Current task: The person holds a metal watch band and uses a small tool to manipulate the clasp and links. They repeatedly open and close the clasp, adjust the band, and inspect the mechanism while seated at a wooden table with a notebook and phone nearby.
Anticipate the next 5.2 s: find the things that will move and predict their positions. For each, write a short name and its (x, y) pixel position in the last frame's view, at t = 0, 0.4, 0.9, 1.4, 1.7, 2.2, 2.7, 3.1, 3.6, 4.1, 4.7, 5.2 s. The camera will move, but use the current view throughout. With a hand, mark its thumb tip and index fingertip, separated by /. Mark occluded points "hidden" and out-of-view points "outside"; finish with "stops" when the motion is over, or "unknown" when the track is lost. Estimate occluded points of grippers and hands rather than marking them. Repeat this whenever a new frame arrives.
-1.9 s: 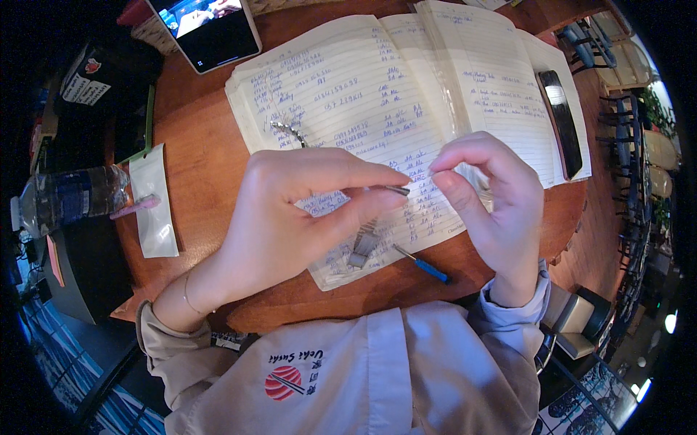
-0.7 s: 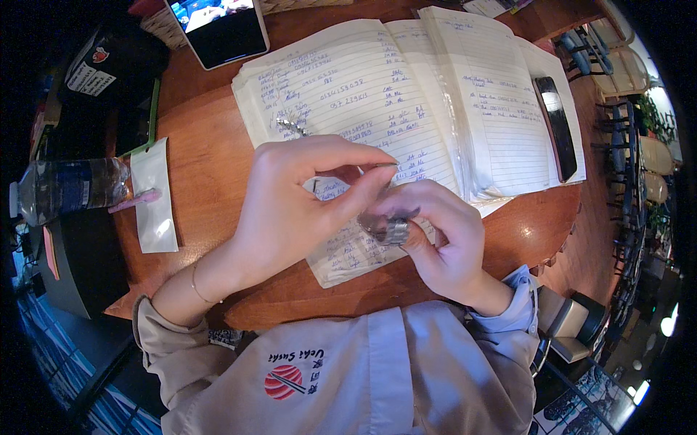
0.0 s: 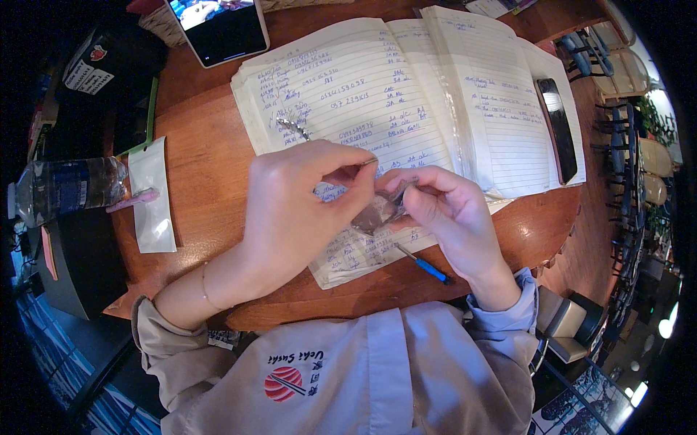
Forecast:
silver metal-band wristwatch: (380, 209) (379, 199) (375, 197) (377, 191) (384, 191) (386, 190) (384, 193) (384, 192) (379, 190) (378, 192) stops
left hand: (363, 170)/(366, 157) (365, 167)/(367, 154) (365, 165)/(364, 151) (360, 173)/(367, 148) (367, 182)/(371, 146) (367, 186)/(377, 148) (373, 177)/(371, 146) (372, 175)/(367, 150) (373, 182)/(369, 156) stops
right hand: (411, 190)/(386, 180) (408, 162)/(387, 152) (404, 157)/(380, 154) (405, 156)/(379, 150) (407, 164)/(382, 156) (409, 172)/(383, 157) (397, 175)/(380, 152) (407, 157)/(396, 140) (403, 178)/(394, 143) (399, 178)/(389, 154) stops

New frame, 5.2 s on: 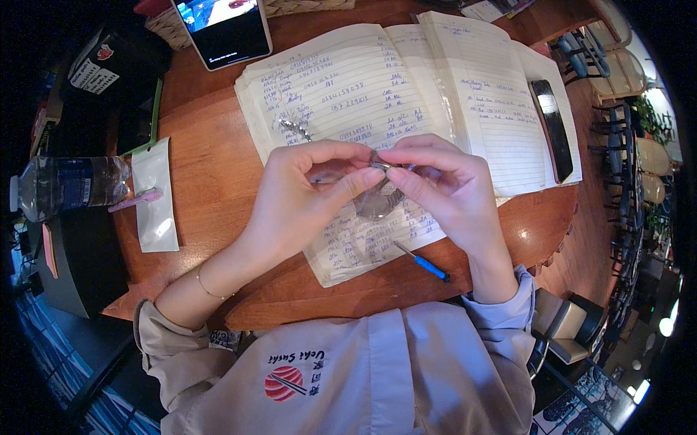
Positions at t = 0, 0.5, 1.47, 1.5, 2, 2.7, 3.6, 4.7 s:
silver metal-band wristwatch: (378, 196) (378, 195) (379, 197) (379, 197) (384, 199) (395, 200) stops
left hand: (373, 179)/(370, 158) (373, 179)/(369, 158) (375, 180)/(371, 158) (376, 180)/(371, 158) (378, 182)/(375, 162) (383, 195)/(381, 173) (385, 197)/(383, 173) (389, 228)/(391, 182)
right hand: (397, 178)/(386, 157) (397, 178)/(386, 157) (397, 183)/(387, 158) (397, 183)/(387, 158) (399, 185)/(388, 161) (408, 192)/(400, 165) (407, 196)/(399, 165) (403, 218)/(415, 189)

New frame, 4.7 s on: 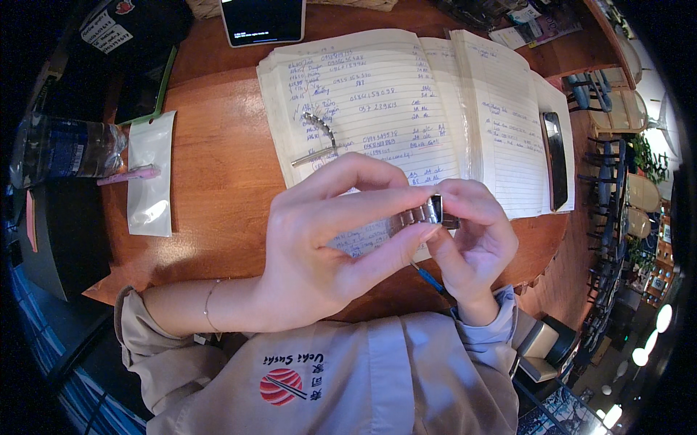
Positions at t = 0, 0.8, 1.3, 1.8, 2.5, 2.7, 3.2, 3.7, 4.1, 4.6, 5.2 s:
silver metal-band wristwatch: (423, 215) (427, 218) (427, 215) (430, 217) (463, 272) (471, 291) (411, 202) (407, 192) (398, 188) (398, 188) (403, 186)
left hand: (411, 240)/(421, 195) (412, 247)/(421, 196) (412, 244)/(413, 196) (415, 246)/(408, 181) (427, 349)/(429, 375) (415, 347)/(430, 362) (389, 200)/(390, 153) (392, 175)/(389, 140) (387, 204)/(395, 173) stops
right hand: (420, 230)/(440, 204) (420, 236)/(444, 203) (422, 234)/(444, 201) (425, 234)/(448, 198) (446, 312)/(468, 310) (453, 331)/(480, 330) (426, 192)/(439, 156) (447, 189)/(462, 159) (414, 288)/(415, 271) (430, 272)/(435, 265) (464, 186)/(467, 181)

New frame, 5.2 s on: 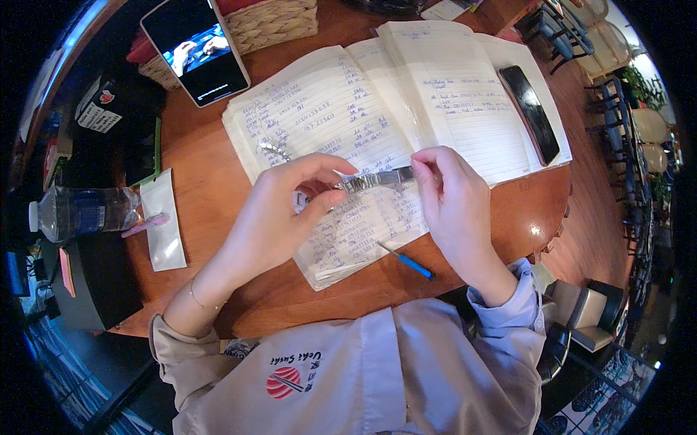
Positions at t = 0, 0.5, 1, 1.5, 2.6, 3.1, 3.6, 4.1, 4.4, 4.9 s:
silver metal-band wristwatch: (359, 183) (361, 195) (361, 200) (363, 199) (369, 192) (369, 193) (369, 193) (366, 194) (363, 209) (365, 213)
left hand: (341, 200)/(348, 176) (349, 203)/(354, 186) (355, 209)/(357, 192) (359, 210)/(359, 195) (352, 208)/(356, 190) (354, 217)/(354, 187) (354, 218)/(352, 182) (353, 221)/(352, 177) (356, 228)/(359, 176) (358, 225)/(360, 177)
right hand: (422, 166)/(424, 161) (388, 209)/(390, 184) (385, 209)/(393, 186) (380, 209)/(385, 188) (419, 161)/(420, 155) (389, 215)/(389, 206) (387, 213)/(392, 198) (375, 215)/(381, 198) (374, 225)/(367, 196) (376, 229)/(362, 205)

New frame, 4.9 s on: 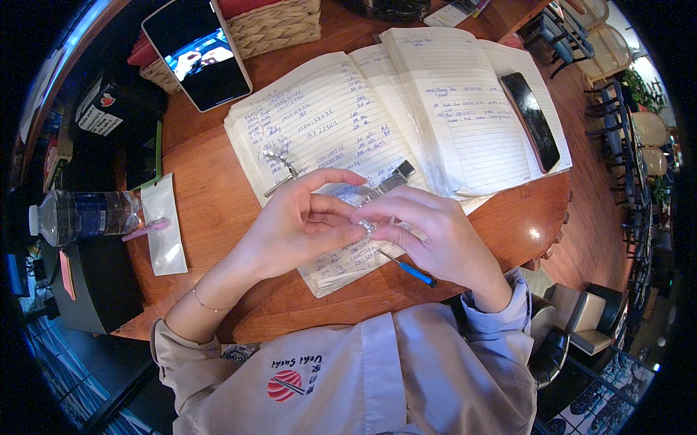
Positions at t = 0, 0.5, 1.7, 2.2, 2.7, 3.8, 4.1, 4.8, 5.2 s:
silver metal-band wristwatch: (367, 221) (367, 221) (371, 204) (376, 197) (376, 195) (364, 205) (363, 215) (359, 224) (358, 227)
left hand: (360, 233)/(363, 186) (362, 240)/(364, 182) (362, 234)/(358, 198) (361, 231)/(355, 197) (362, 224)/(354, 198) (355, 215)/(350, 196) (353, 214)/(351, 194) (353, 214)/(341, 196) (351, 213)/(345, 196)
right hand: (378, 237)/(365, 214) (377, 241)/(367, 221) (406, 208)/(407, 180) (413, 172)/(417, 158) (414, 159)/(418, 153) (384, 207)/(384, 179) (381, 214)/(374, 187) (378, 216)/(360, 188) (378, 212)/(359, 186)

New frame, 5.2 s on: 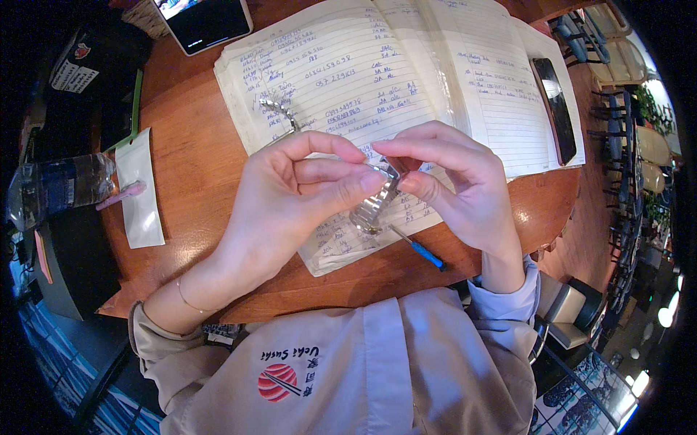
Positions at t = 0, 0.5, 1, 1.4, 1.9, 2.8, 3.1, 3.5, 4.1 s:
left hand: (369, 182)/(360, 160) (368, 181)/(368, 161) (357, 175)/(365, 162) (359, 170)/(372, 164) (358, 169)/(371, 163) (357, 170)/(372, 166) (360, 177)/(373, 170) (370, 189)/(374, 181) (365, 179)/(374, 172)
right hand: (400, 184)/(382, 150) (397, 184)/(384, 147) (393, 179)/(384, 146) (393, 180)/(383, 147) (393, 179)/(384, 148) (392, 188)/(384, 151) (393, 195)/(385, 152) (398, 210)/(394, 167) (396, 220)/(394, 168)

